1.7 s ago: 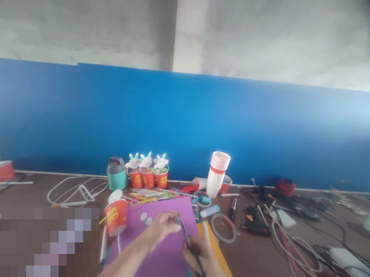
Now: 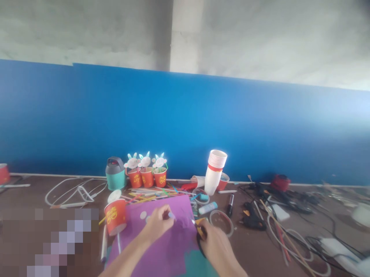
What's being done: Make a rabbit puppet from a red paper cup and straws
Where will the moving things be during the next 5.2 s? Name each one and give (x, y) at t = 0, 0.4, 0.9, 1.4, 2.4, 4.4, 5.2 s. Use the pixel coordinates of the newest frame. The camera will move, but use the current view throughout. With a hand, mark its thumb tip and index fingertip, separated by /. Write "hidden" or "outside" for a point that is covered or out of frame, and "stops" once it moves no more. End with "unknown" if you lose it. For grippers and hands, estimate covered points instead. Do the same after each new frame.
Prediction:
black-handled scissors: (199, 233) (192, 241) (191, 250) stops
light blue glue bottle: (208, 208) (208, 208) (208, 208) (208, 208) (204, 209) (183, 225) (189, 226)
small purple paper ear: (171, 215) (175, 222) (182, 227) (182, 228) (176, 217) stops
left hand: (172, 220)/(170, 220) (173, 228)/(172, 225) (175, 232)/(175, 228) (180, 231)/(176, 226) (177, 217)/(174, 223) (174, 219)/(177, 220) (176, 217)/(174, 224)
right hand: (203, 238)/(197, 230) (193, 253)/(194, 233) (187, 226)/(183, 227) (185, 227)/(186, 231) (210, 211)/(203, 207) (185, 223)/(187, 237) (190, 216)/(190, 232)

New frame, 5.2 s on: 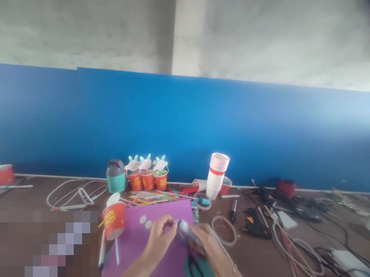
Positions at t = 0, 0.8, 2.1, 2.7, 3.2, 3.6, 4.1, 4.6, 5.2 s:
black-handled scissors: (191, 256) (191, 256) (191, 256) (191, 256) (191, 256) (191, 256) (196, 247) (195, 223) (187, 220)
light blue glue bottle: (190, 233) (185, 228) (186, 228) (191, 224) (185, 223) (179, 222) (172, 219) (169, 216) (171, 220)
small purple paper ear: (176, 222) (175, 220) (174, 221) (177, 220) (181, 228) (181, 224) hidden hidden hidden
left hand: (176, 223)/(174, 230) (175, 222)/(172, 229) (174, 223)/(171, 231) (178, 224)/(175, 231) (186, 231)/(183, 235) (181, 226)/(178, 230) (171, 220)/(168, 223) (171, 218)/(167, 224) (173, 220)/(169, 225)
right hand: (191, 222)/(191, 239) (185, 226)/(186, 233) (183, 227)/(185, 231) (187, 224)/(188, 227) unknown

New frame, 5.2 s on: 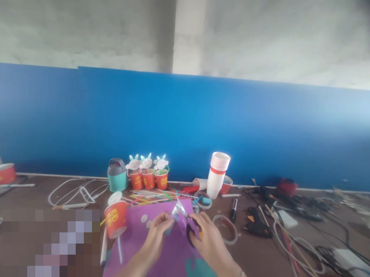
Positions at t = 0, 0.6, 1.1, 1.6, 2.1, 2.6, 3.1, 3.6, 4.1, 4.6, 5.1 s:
black-handled scissors: (188, 219) (191, 220) (194, 236) (194, 249) stops
light blue glue bottle: (172, 219) (172, 215) (176, 219) (186, 227) (188, 228) (189, 228) (194, 223) (189, 228) stops
left hand: (174, 219)/(170, 224) (175, 219)/(169, 225) (173, 222)/(171, 224) (182, 228)/(179, 233) (179, 220)/(174, 229) (178, 225)/(178, 229) (178, 221)/(176, 228) (181, 223)/(177, 232) (177, 220)/(173, 228) stops
right hand: (194, 230)/(188, 217) (197, 228)/(190, 218) (202, 249)/(196, 236) (191, 220)/(189, 220) (185, 227)/(189, 232) (184, 228)/(187, 233) (190, 223)/(193, 225) (185, 227)/(188, 231) stops

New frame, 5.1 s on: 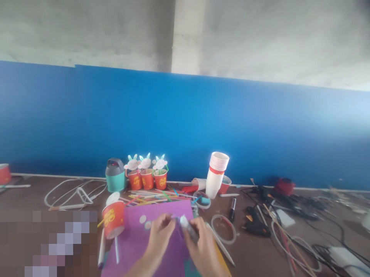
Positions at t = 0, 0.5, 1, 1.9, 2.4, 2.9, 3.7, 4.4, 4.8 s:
light blue glue bottle: (188, 228) (189, 228) (212, 210) (213, 213) stops
red paper cup puppet with straws and round white face: (114, 219) (114, 219) (114, 219) (114, 219) (115, 229) (116, 218) (181, 218) stops
small purple paper ear: (174, 217) (176, 221) (174, 217) (182, 219) (184, 212) (184, 208) (189, 181) stops
left hand: (176, 219)/(172, 228) (178, 224)/(176, 231) (174, 217)/(170, 226) (178, 230)/(180, 232) (134, 199)/(122, 189) (121, 202)/(102, 193) (179, 220)/(174, 191) (178, 223)/(173, 192) (178, 224)/(173, 193)
right hand: (186, 227)/(189, 229) (185, 227)/(187, 232) (208, 203)/(210, 200) (190, 219)/(185, 219) (186, 208)/(186, 211) (184, 205)/(185, 205) (189, 179)/(188, 178) (187, 183)/(185, 182) (189, 190)/(184, 183)

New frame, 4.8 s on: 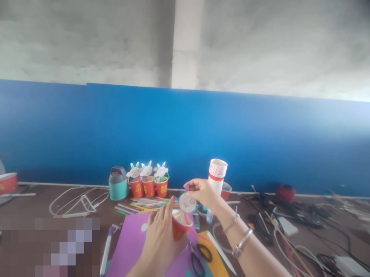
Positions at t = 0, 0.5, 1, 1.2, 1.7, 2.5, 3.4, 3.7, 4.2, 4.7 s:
black-handled scissors: (195, 252) (195, 252) (195, 252) (195, 252) (195, 252) (195, 252) (188, 245) (187, 242) (187, 238) (191, 241)
red paper cup puppet with straws and round white face: (181, 225) (183, 225) (182, 225) (182, 225) (183, 227) (161, 226) (152, 234) stops
left hand: (179, 230)/(174, 199) (180, 231)/(174, 200) (180, 228)/(174, 199) (182, 229)/(174, 200) (183, 231)/(175, 201) (164, 214)/(152, 194) (162, 219)/(152, 201) (161, 216)/(153, 203) (162, 211)/(158, 196) (199, 272)/(199, 267)
right hand: (189, 196)/(184, 189) (191, 196)/(186, 188) (186, 195)/(184, 186) (189, 196)/(184, 184) (188, 197)/(186, 184) (195, 229)/(189, 230) outside/(195, 276) outside/(194, 274) (200, 276)/outside (210, 268)/(200, 260)

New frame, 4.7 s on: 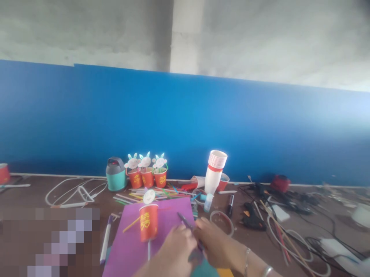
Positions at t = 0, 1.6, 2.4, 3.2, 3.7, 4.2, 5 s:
black-handled scissors: (190, 229) (197, 232) (197, 232) (197, 232) (197, 232) (197, 232) hidden
light blue glue bottle: (208, 202) hidden (207, 201) (209, 203) (195, 211) (192, 215) (192, 215)
small purple paper ear: hidden hidden hidden (198, 248) (180, 209) stops
left hand: (197, 256)/(197, 251) (196, 270)/(200, 257) (198, 260)/(201, 259) (193, 252)/(199, 245) (182, 210)/(184, 209) (182, 213)/(187, 216) (181, 212)/(185, 212)

